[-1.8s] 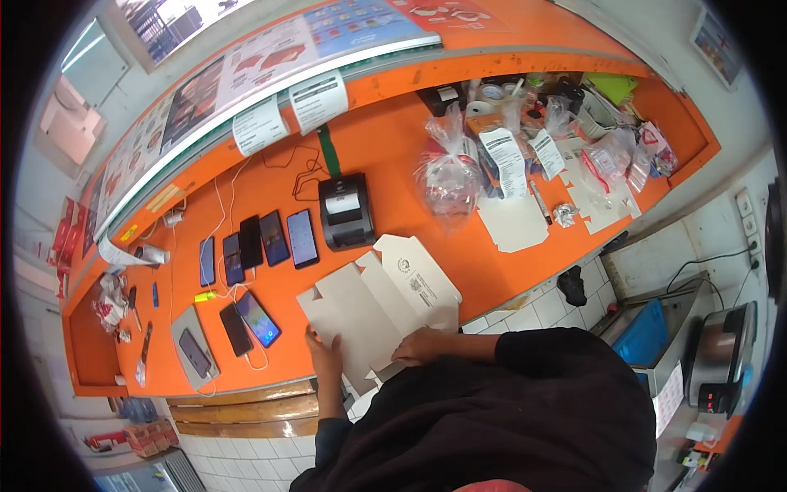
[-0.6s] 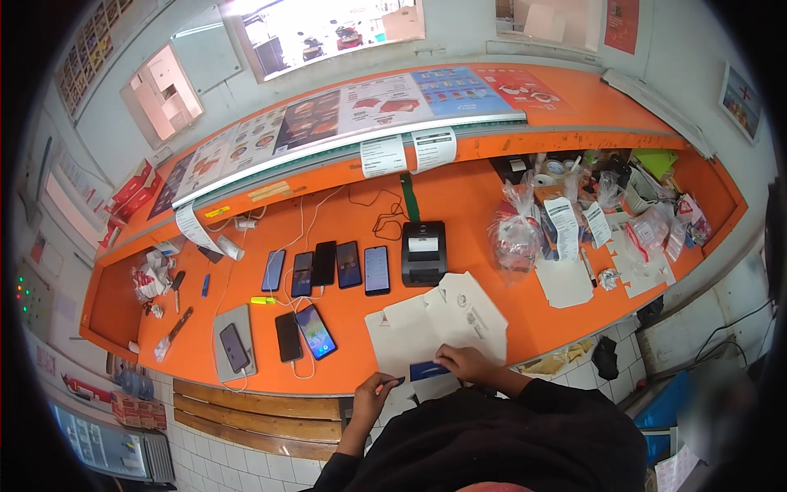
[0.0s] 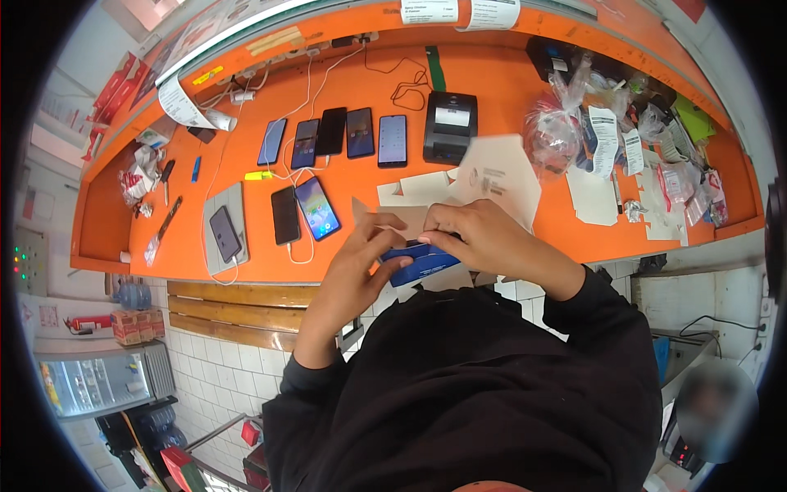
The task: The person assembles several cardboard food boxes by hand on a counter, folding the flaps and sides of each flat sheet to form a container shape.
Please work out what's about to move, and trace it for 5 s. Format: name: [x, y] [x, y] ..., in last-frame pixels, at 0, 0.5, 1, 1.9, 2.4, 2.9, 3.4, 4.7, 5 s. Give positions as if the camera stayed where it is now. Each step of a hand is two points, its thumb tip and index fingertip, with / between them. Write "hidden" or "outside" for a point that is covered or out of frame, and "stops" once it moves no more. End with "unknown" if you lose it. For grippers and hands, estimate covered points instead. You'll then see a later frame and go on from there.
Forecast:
blue and white cardboard food box: [443, 228] [429, 229] [430, 214] [400, 226] [395, 287] [394, 295] [402, 272] [456, 266] [576, 216]
left hand: [407, 258]/[398, 243] [397, 251]/[387, 237] [435, 260]/[432, 227] [335, 248]/[297, 213] [395, 306]/[396, 250] [390, 288]/[400, 290] [365, 298]/[353, 283] [396, 243]/[397, 241] [487, 252]/[465, 229]
right hand: [427, 240]/[438, 232] [470, 223]/[473, 211] [461, 233]/[460, 225] [478, 223]/[481, 165] [412, 257]/[419, 260] [403, 277]/[411, 258] [433, 242]/[460, 253] [466, 267]/[445, 247] [595, 200]/[588, 180]

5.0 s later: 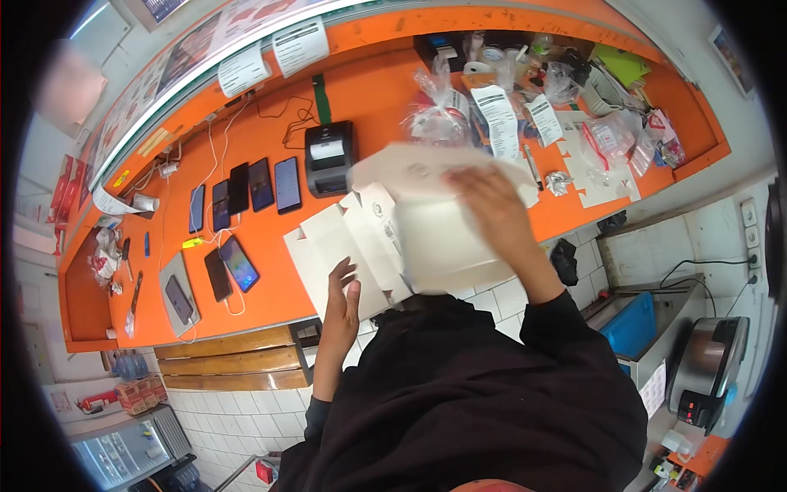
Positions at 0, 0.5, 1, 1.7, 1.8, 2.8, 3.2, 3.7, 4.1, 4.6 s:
blue and white cardboard food box: [445, 224] [498, 198] stops
blue and white cardboard food box: [347, 246] [359, 252] [357, 250] [325, 269] [323, 268] [279, 291] [276, 280] [286, 276] [293, 305] [290, 304]
left hand: [361, 282]/[347, 261] [343, 343]/[337, 311] [330, 335]/[334, 321] [309, 306]/[295, 304] [313, 310]/[300, 306] [326, 318]/[305, 297] [290, 310]/[265, 296] [294, 305]/[263, 293] [281, 313]/[248, 306] [272, 320]/[223, 315]
right hand: [469, 199]/[452, 182] [404, 292]/[391, 284] [385, 303]/[381, 298] [323, 289]/[332, 277] [323, 293]/[330, 281] [333, 295]/[328, 287] [308, 281]/[300, 269] [305, 287]/[306, 275] [334, 334]/[273, 293] [333, 313]/[287, 281]

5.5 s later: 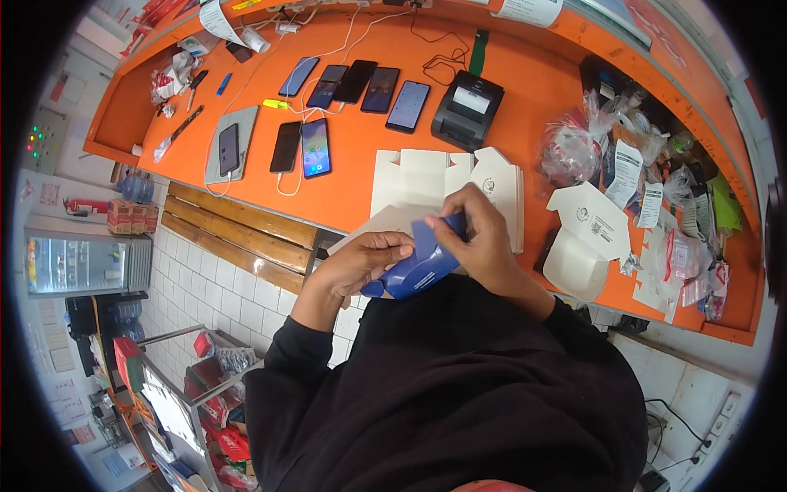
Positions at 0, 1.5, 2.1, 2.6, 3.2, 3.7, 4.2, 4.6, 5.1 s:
blue and white cardboard food box: [406, 258] [415, 187] [516, 235] [595, 239] [600, 252] [597, 249] [596, 248] [598, 246] [589, 243]
left hand: [407, 247]/[420, 251] [360, 199]/[368, 196] [447, 191]/[438, 173] [528, 272]/[544, 265] [530, 281]/[539, 267] [527, 265]/[541, 252] [527, 262]/[540, 250] [527, 263]/[541, 245] [551, 220]/[542, 221]
right hand: [431, 227]/[445, 217] [383, 284]/[402, 277] [529, 225]/[533, 193] [598, 270]/[614, 261] [557, 266]/[565, 269] [544, 270]/[549, 270] [540, 276]/[549, 270] [549, 268]/[555, 261] [597, 268]/[595, 273]

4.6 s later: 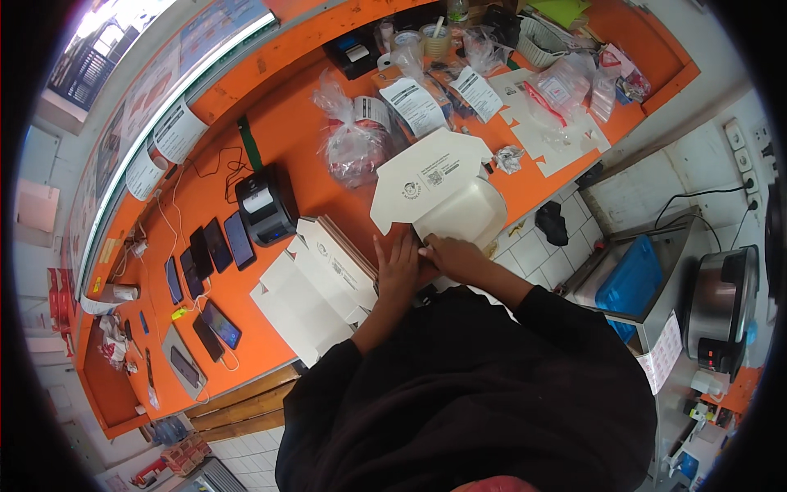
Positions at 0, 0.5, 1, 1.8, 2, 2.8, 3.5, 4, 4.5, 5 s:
blue and white cardboard food box: [445, 197] [441, 200] [440, 202] [443, 201] [436, 203] [431, 207] stops
blue and white cardboard food box: [314, 289] [314, 289] [314, 289] [314, 289] [314, 289] [318, 284] [293, 327] [289, 354] [269, 338] [265, 350]
left hand: [417, 261]/[413, 237] [403, 209]/[401, 214] [399, 204]/[399, 213] [408, 209]/[394, 208] [411, 211]/[389, 206] [322, 359]/[318, 350] [288, 358]/[275, 356] [282, 371]/[271, 365] [299, 363]/[283, 354] [271, 365]/[250, 355]
right hand: [436, 247]/[437, 236] [484, 196]/[488, 199] [486, 207]/[487, 200] [486, 201]/[489, 198] [481, 191]/[486, 187] [343, 326]/[343, 322] [286, 340]/[292, 329] [303, 346]/[303, 334] [306, 336]/[304, 329] [295, 356]/[259, 336]

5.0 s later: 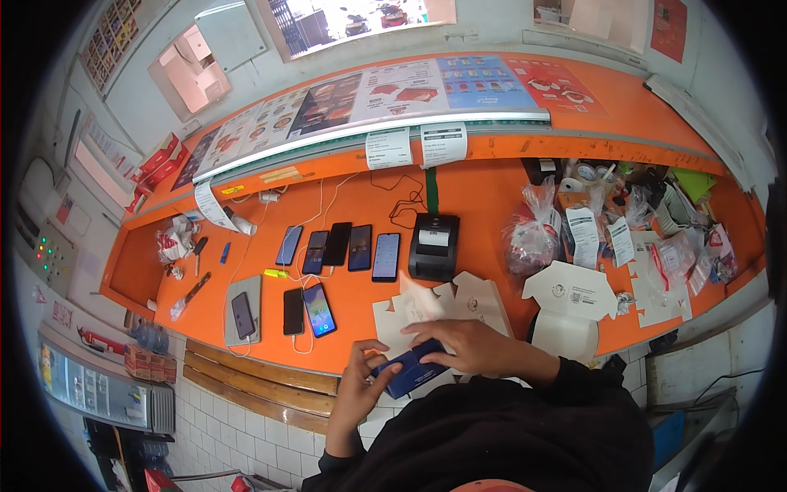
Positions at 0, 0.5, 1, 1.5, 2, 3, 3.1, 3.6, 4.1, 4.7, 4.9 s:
blue and white cardboard food box: [412, 353] [384, 328] [406, 394] [405, 387] [419, 369] [396, 314] [402, 329] [443, 352] [580, 295] [565, 315] [568, 315]
left hand: [399, 368]/[384, 350] [340, 351]/[323, 335] [404, 387]/[410, 379] [410, 388]/[421, 386] [387, 396]/[387, 383] [362, 353]/[369, 345] [361, 346]/[373, 348] [390, 331]/[391, 326] [525, 352]/[537, 332] [527, 366]/[533, 358] [531, 367]/[537, 358]
right hand: [430, 371]/[411, 339] [451, 332]/[445, 291] [408, 379]/[404, 366] [419, 385]/[421, 369] [431, 341]/[456, 344] [391, 377]/[406, 373] [388, 401]/[395, 391] [459, 343]/[446, 329] [605, 324]/[614, 310] [602, 331]/[610, 314] [555, 351]/[563, 350]

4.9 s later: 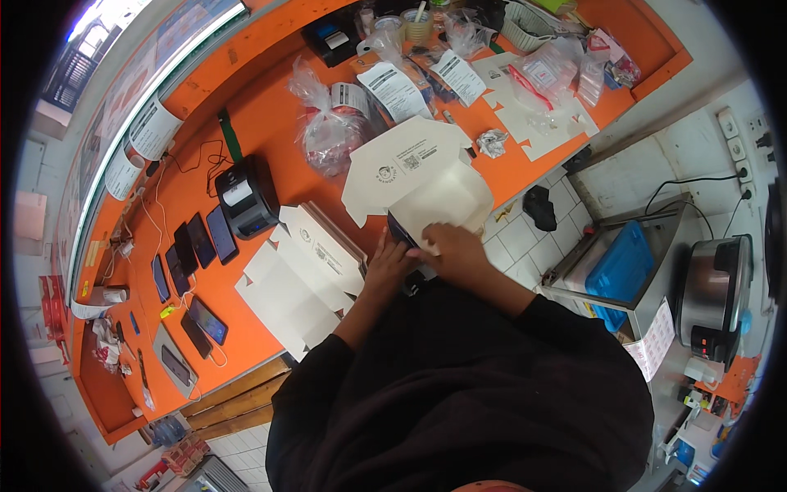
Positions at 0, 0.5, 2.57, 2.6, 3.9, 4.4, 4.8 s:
blue and white cardboard food box: [299, 279] [299, 279] [299, 279] [299, 279] [256, 312] [234, 300] [217, 311]
left hand: [412, 262]/[414, 251] [411, 259]/[407, 247] [324, 360]/[301, 336] [318, 360]/[299, 335] [237, 348]/[224, 338] [250, 336]/[231, 321] [235, 353]/[210, 339]
right hand: [422, 240]/[432, 233] [416, 249]/[417, 241] [335, 332]/[325, 328] [333, 330]/[324, 325] [269, 292]/[263, 279] [250, 313]/[243, 307] [232, 332]/[217, 327]

